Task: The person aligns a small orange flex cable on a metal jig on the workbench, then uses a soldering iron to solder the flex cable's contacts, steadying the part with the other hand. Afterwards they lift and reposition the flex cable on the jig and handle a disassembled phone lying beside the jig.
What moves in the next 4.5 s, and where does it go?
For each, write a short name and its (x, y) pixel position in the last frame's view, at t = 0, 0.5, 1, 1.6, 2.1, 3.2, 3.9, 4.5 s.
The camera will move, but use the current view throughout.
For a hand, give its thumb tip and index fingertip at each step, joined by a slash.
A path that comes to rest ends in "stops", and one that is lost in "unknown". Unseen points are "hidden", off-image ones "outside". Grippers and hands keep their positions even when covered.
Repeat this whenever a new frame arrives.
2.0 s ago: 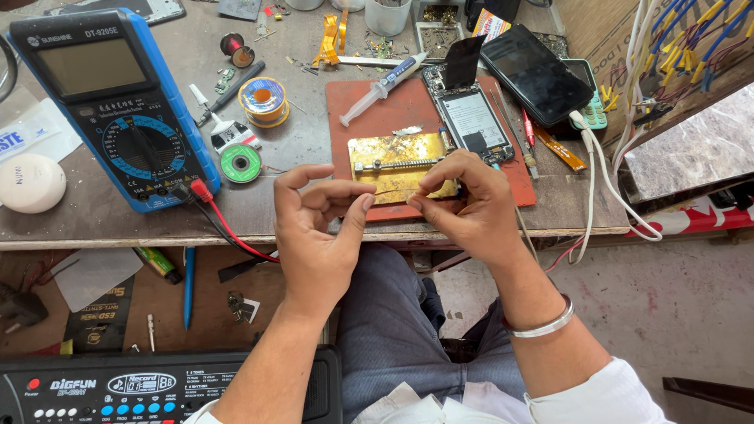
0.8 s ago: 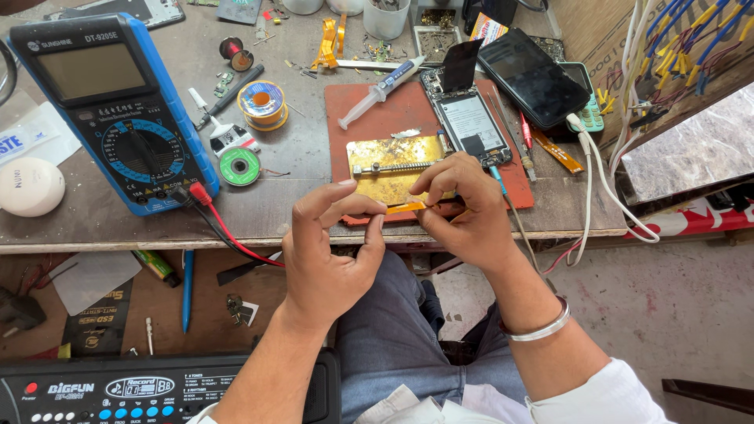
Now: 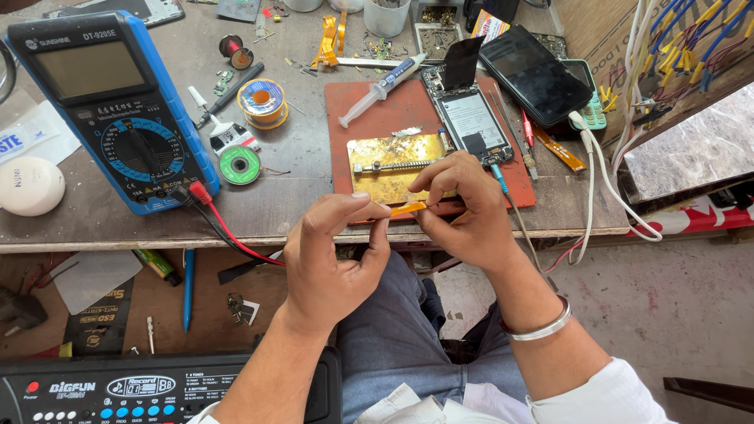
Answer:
orange flex cable: (408, 208) (406, 208) (403, 205) (403, 203) (406, 202) (397, 196) (395, 194) (394, 188)
left hand: (385, 221)/(358, 195) (387, 217)/(365, 201) (383, 218)/(356, 199) (382, 215)/(359, 204) (384, 218)/(362, 205) (366, 202)/(332, 170) (379, 207)/(366, 181) (376, 207)/(350, 177)
right hand: (426, 209)/(440, 201) (422, 208)/(436, 203) (416, 204)/(431, 200) (412, 205)/(431, 203) (418, 199)/(432, 196) (419, 193)/(422, 180) (432, 183)/(436, 157) (443, 182)/(451, 160)

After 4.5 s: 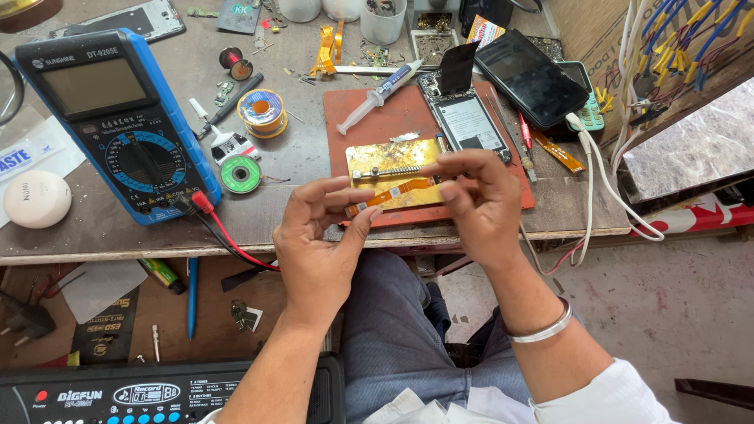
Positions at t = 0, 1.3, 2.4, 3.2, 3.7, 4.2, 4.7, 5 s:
orange flex cable: (392, 193) (413, 198) (405, 200) (406, 194) (404, 194) (398, 198) (392, 210) (391, 212)
left hand: (375, 212)/(348, 183) (387, 216)/(373, 197) (375, 209)/(361, 193) (382, 216)/(377, 195) (380, 212)/(372, 194) (378, 212)/(364, 190) (368, 213)/(352, 210) (359, 213)/(331, 224)
right hand: (441, 187)/(449, 164) (439, 191)/(465, 165) (448, 185)/(460, 165) (447, 175)/(460, 163) (440, 184)/(451, 160) (427, 196)/(439, 177) (413, 218)/(418, 196) (412, 225)/(419, 209)

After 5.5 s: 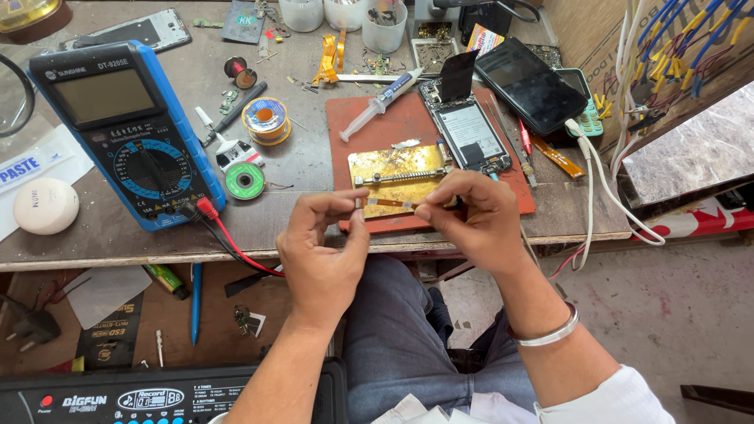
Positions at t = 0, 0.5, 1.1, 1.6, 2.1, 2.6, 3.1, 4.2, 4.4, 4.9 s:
left hand: (363, 214)/(349, 204) (389, 224)/(380, 196) (389, 225)/(381, 206) (386, 223)/(378, 205) (384, 223)/(369, 188) (378, 222)/(351, 187) (369, 216)/(347, 187) (367, 218)/(331, 177) (377, 220)/(357, 180) (380, 217)/(372, 196)
right hand: (423, 212)/(433, 202) (430, 206)/(427, 197) (432, 210)/(422, 190) (427, 210)/(423, 189) (424, 212)/(420, 191) (423, 209)/(420, 191) (417, 215)/(417, 193) (424, 211)/(458, 207) (425, 211)/(447, 204) (432, 203)/(429, 191)

